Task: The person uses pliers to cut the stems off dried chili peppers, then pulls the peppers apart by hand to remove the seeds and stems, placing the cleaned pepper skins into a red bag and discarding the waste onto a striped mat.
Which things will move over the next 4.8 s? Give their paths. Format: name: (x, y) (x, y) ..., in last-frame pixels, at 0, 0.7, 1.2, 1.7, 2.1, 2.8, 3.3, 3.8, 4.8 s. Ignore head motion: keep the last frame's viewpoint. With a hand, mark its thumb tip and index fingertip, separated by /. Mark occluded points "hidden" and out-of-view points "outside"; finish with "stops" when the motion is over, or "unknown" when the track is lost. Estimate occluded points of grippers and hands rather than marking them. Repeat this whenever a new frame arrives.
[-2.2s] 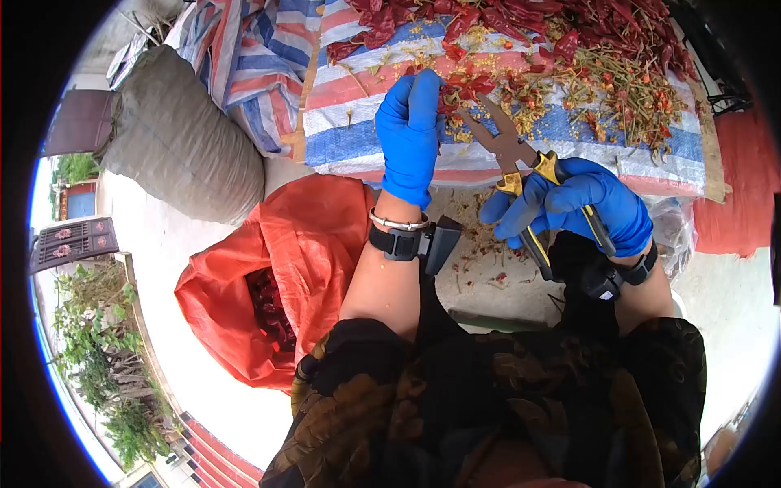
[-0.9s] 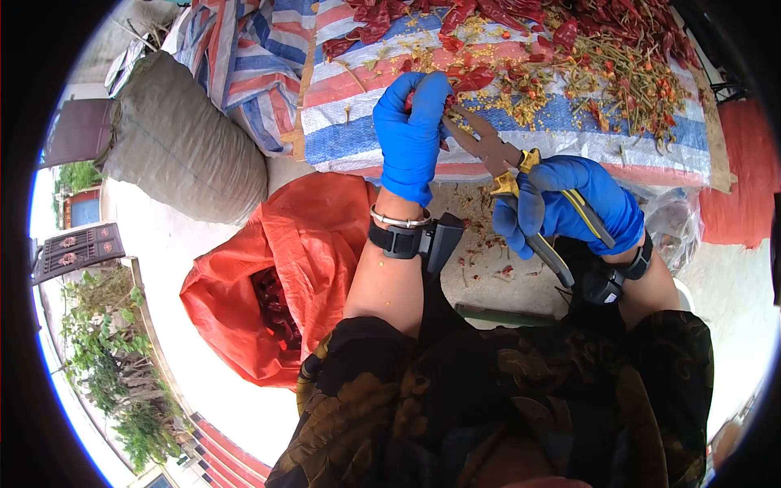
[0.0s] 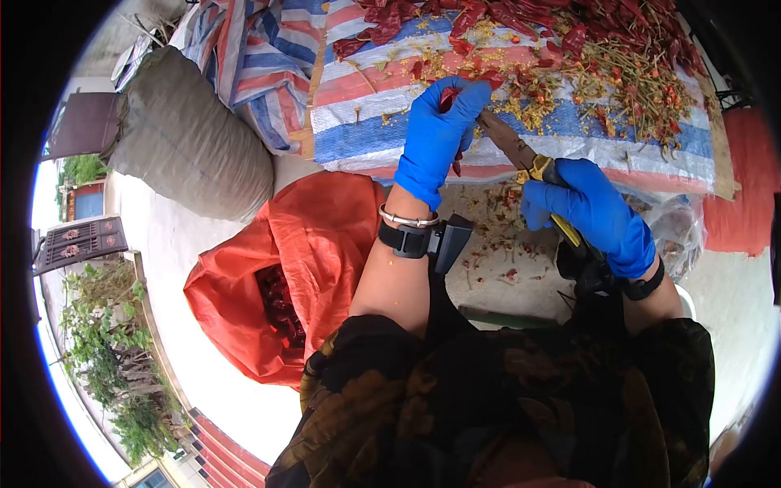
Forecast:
yellow-handled pliers: (532, 165) (504, 161) (531, 137) (556, 106) (668, 79) (693, 123) stops
bunch of dried red chili peppers: (453, 107) (462, 124) (453, 127) (454, 119) (445, 118) (439, 116) (430, 111) (443, 124) (474, 104)
short dried red chili pepper: (488, 79) (488, 79) (488, 79) (488, 79) (488, 79) (488, 79) (480, 73) (458, 77) (484, 97)
left hand: (479, 85)/(482, 101) (446, 79)/(457, 99) (420, 70)/(440, 92) (412, 70)/(464, 82) (413, 66)/(452, 78) (406, 71)/(440, 81) (399, 61)/(421, 69) (447, 84)/(454, 87) (510, 101)/(500, 91)
right hand: (532, 189)/(535, 210) (525, 176)/(528, 217) (553, 153)/(542, 196) (589, 110)/(532, 117) (655, 93)/(649, 93) (621, 76)/(618, 47) (504, 86)/(482, 59) (485, 100)/(474, 50) (531, 87)/(523, 93)

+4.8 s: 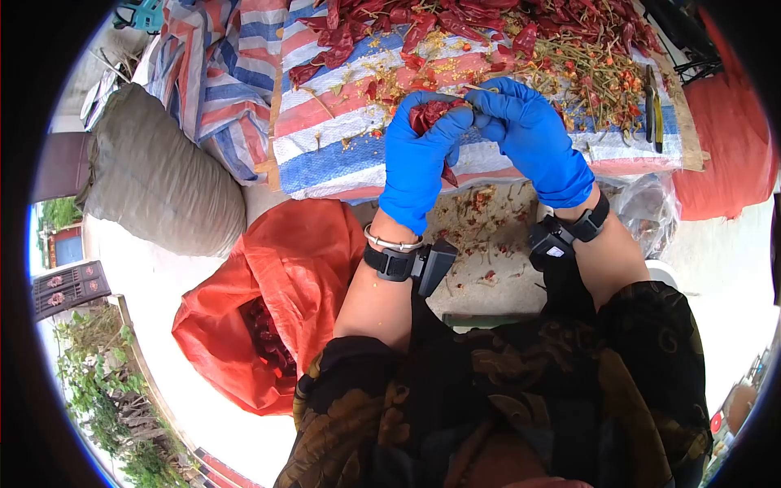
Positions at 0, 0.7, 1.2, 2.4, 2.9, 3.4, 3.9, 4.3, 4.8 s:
bunch of dried red chili peppers: (428, 121) (398, 116) (396, 133) (409, 132) (418, 113) (442, 125) (442, 121) (456, 134) (460, 136)
short dried red chili pepper: (437, 112) (387, 102) hidden hidden hidden hidden hidden hidden hidden
long dried red chili pepper: (525, 39) (525, 39) (515, 48) (417, 95) (450, 96) (461, 116) (471, 111) (474, 137) (480, 126)
left hand: (463, 113)/(452, 104) (414, 94)/(405, 94) (376, 98)/(387, 98) (405, 99)/(407, 96) (439, 96)/(416, 74) (470, 113)/(460, 98) (458, 108)/(449, 101) (473, 116)/(467, 111) (486, 143)/(468, 123)
right hand: (483, 96)/(475, 102) (499, 80)/(500, 44) (521, 63)/(525, 51) (472, 88)/(458, 81) (492, 89)/(486, 115) (481, 108)/(486, 118) (507, 91)/(512, 123) (487, 125)/(490, 131) (495, 105)/(478, 105)

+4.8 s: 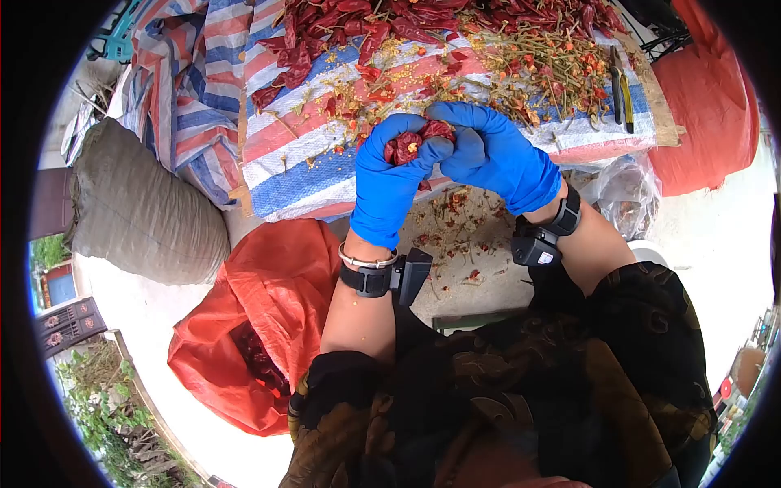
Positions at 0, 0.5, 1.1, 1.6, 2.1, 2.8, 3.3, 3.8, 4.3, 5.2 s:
bunch of dried red chili peppers: (415, 144) (422, 137) (414, 144) (413, 151) (425, 156) (426, 150) (397, 157) (334, 153) (319, 158) (337, 147)
long dried red chili pepper: (437, 131) (434, 126) (434, 130) (434, 167) (441, 169) (441, 167) (411, 176) (340, 157) (326, 161) (351, 157)
left hand: (442, 148)/(422, 130) (452, 145)/(423, 118) (442, 145)/(424, 124) (421, 125)/(428, 123) (451, 163)/(437, 129) (454, 146)/(448, 132) (413, 139)/(412, 138) (305, 126)/(311, 122) (289, 136)/(298, 129) (320, 122)/(325, 111)
right hand: (448, 108)/(430, 110) (441, 97)/(443, 123) (444, 101)/(441, 130) (442, 108)/(436, 123) (455, 114)/(439, 133) (462, 101)/(442, 112) (526, 44)/(538, 73) (455, 90)/(450, 60) (382, 45)/(348, 44) (406, 62)/(382, 54)

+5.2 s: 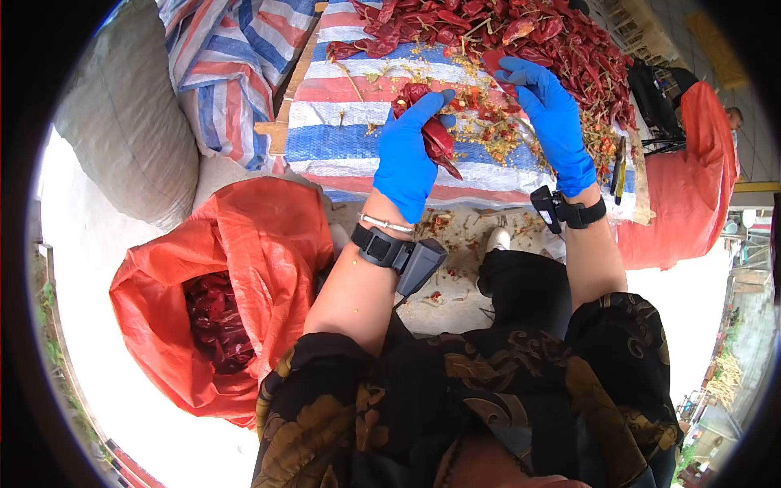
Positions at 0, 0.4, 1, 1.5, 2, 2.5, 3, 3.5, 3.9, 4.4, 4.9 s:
bunch of dried red chili peppers: (430, 124) (446, 123) (492, 145) (499, 145) (492, 150) (451, 131) (435, 127) (440, 125) (469, 137) (496, 149) (502, 147)
slender dried red chili pepper: hidden hidden (511, 77) (511, 77) (511, 77) (511, 77) (494, 92) (522, 102) (486, 138) (512, 154) (522, 146)
left hand: (432, 96)/(431, 90) (461, 117)/(453, 107) (512, 153)/(496, 135) (520, 160)/(502, 132) (504, 141)/(497, 120) (459, 112)/(461, 109) (440, 103)/(442, 100) (444, 104)/(446, 99) (479, 125)/(478, 116) (515, 154)/(493, 127) (516, 144)/(502, 123)
right hand: (521, 91)/(511, 76) (497, 157)/(487, 147) (528, 130)/(529, 133) (532, 130)/(526, 133) (545, 123)/(542, 107) (531, 102)/(532, 80) (513, 89)/(517, 81) (522, 99)/(535, 97) (486, 155)/(494, 148) (524, 136)/(521, 138) (540, 133)/(530, 131)

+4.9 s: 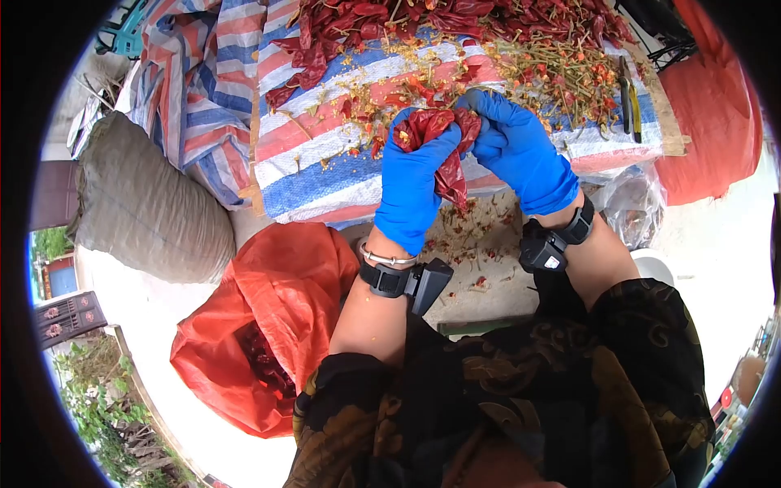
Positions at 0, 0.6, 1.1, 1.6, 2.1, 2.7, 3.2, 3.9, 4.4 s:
bunch of dried red chili peppers: (439, 139) (437, 145) (432, 154) (364, 148) (351, 156) (363, 150) (362, 161) (243, 392) hidden
slender dried red chili pepper: (465, 127) (445, 128) (418, 135) (334, 133) (320, 141) (334, 132) (327, 144) hidden hidden
left hand: (451, 130)/(431, 110) (466, 141)/(458, 129) (446, 136)/(449, 131) (358, 122)/(362, 119) (338, 131)/(345, 129) (352, 124)/(359, 121) (341, 134)/(352, 129) (218, 390)/(216, 382) (231, 417)/(234, 390)
right hand: (481, 101)/(468, 104) (473, 97)/(465, 110) (532, 67)/(529, 75) (470, 80)/(469, 46) (444, 90)/(441, 83) (467, 83)/(471, 49) (516, 81)/(517, 58) (559, 285)/(551, 273) (559, 291)/(556, 279)

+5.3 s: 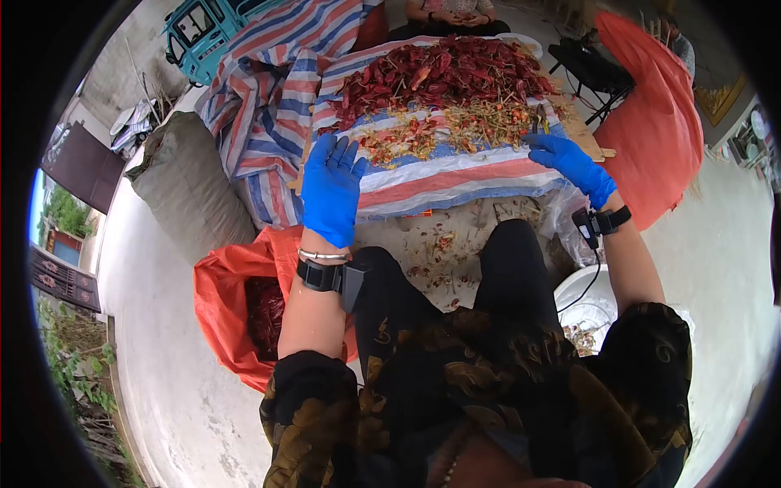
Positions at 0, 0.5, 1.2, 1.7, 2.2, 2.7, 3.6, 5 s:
left hand: (320, 146)/(331, 135) (423, 134)/(427, 130) (409, 120)/(416, 115) (396, 115)/(400, 110) (399, 114)/(403, 110) (393, 120)/(395, 117) (386, 121)/(388, 117) (384, 130)/(380, 130)
right hand: (534, 155)/(526, 140) (470, 96)/(469, 79) (428, 94)/(425, 87) (392, 72)/(395, 53) (406, 87)/(405, 72) (406, 106)/(400, 97) (420, 74)/(426, 68) (426, 113)/(427, 109)

